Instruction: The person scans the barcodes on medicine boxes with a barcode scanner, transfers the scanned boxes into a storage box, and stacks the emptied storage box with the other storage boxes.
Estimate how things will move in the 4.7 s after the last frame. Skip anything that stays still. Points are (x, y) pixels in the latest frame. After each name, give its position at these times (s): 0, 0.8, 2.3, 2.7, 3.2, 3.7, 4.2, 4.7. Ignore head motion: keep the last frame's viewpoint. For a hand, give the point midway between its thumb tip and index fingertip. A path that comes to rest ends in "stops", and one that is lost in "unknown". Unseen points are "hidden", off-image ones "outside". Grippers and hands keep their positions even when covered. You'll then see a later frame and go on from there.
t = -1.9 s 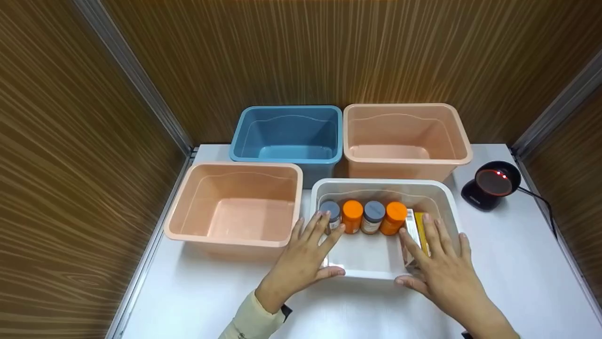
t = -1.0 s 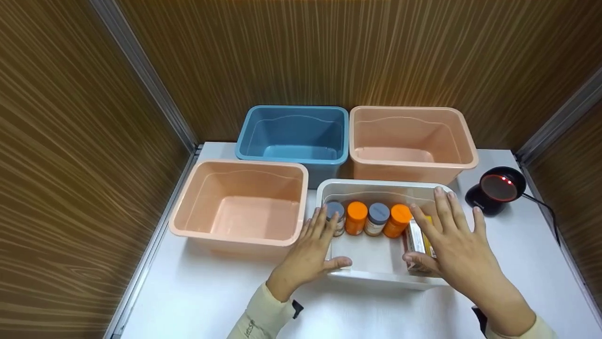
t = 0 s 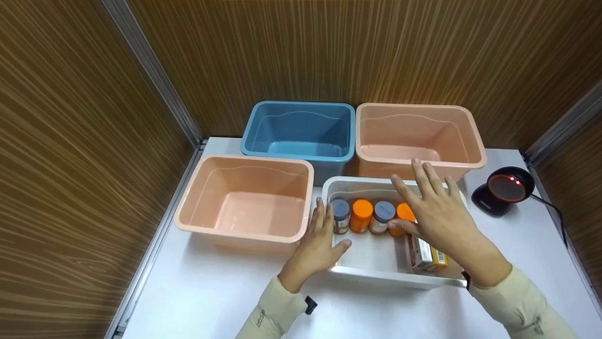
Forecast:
orange medicine bottle: (360, 216) (359, 216) (369, 202) (388, 193) (422, 181) (476, 176) (496, 191) (502, 210)
right hand: (395, 199) (369, 203) (373, 194) (392, 188) (425, 170) (482, 162) (505, 182) (510, 198)

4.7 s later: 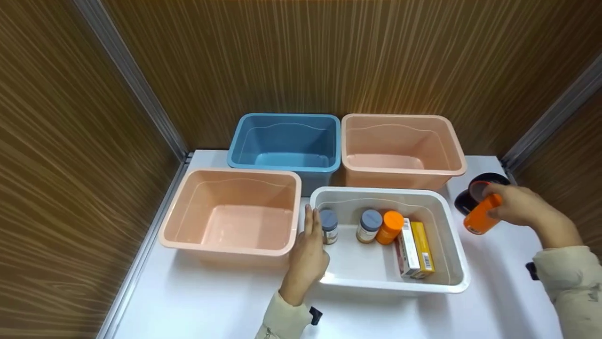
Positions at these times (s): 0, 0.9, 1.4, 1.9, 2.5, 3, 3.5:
orange medicine bottle: (483, 215) (481, 209) (477, 202) (484, 199) (480, 200) (476, 180) (442, 160)
right hand: (490, 203) (485, 195) (482, 195) (492, 189) (490, 190) (481, 168) (446, 147)

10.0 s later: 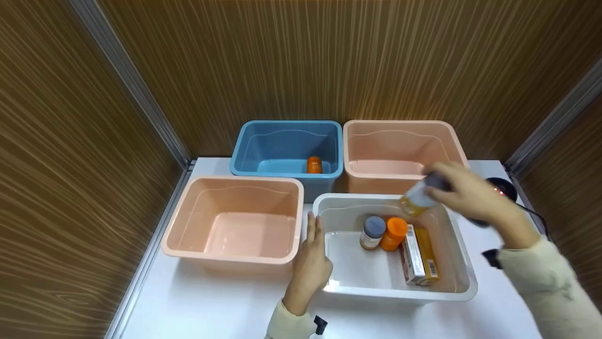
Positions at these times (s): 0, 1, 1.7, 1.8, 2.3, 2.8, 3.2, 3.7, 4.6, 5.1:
gray-capped medicine bottle: (423, 194) (484, 213) (481, 219) (478, 218) (475, 221) (476, 220) (474, 211) (495, 232) (481, 200) (444, 171)
right hand: (427, 181) (492, 202) (484, 209) (480, 205) (476, 206) (477, 208) (477, 199) (497, 218) (490, 189) (445, 155)

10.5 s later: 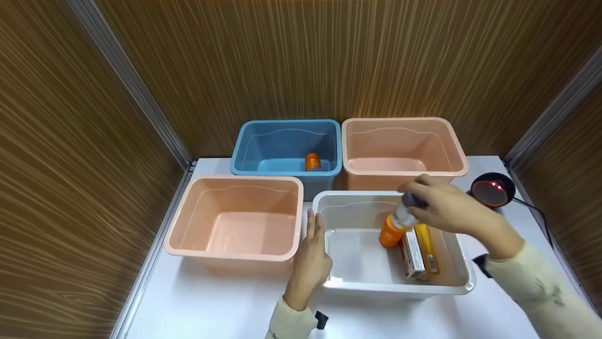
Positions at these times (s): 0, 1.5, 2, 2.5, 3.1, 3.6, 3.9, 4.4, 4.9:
gray-capped medicine bottle: (407, 211) (490, 205) (486, 204) (483, 201) (486, 201) (491, 203) (495, 204) (489, 203) (480, 201)
right hand: (407, 199) (492, 192) (491, 191) (495, 190) (497, 192) (496, 185) (506, 182) (498, 189) (486, 185)

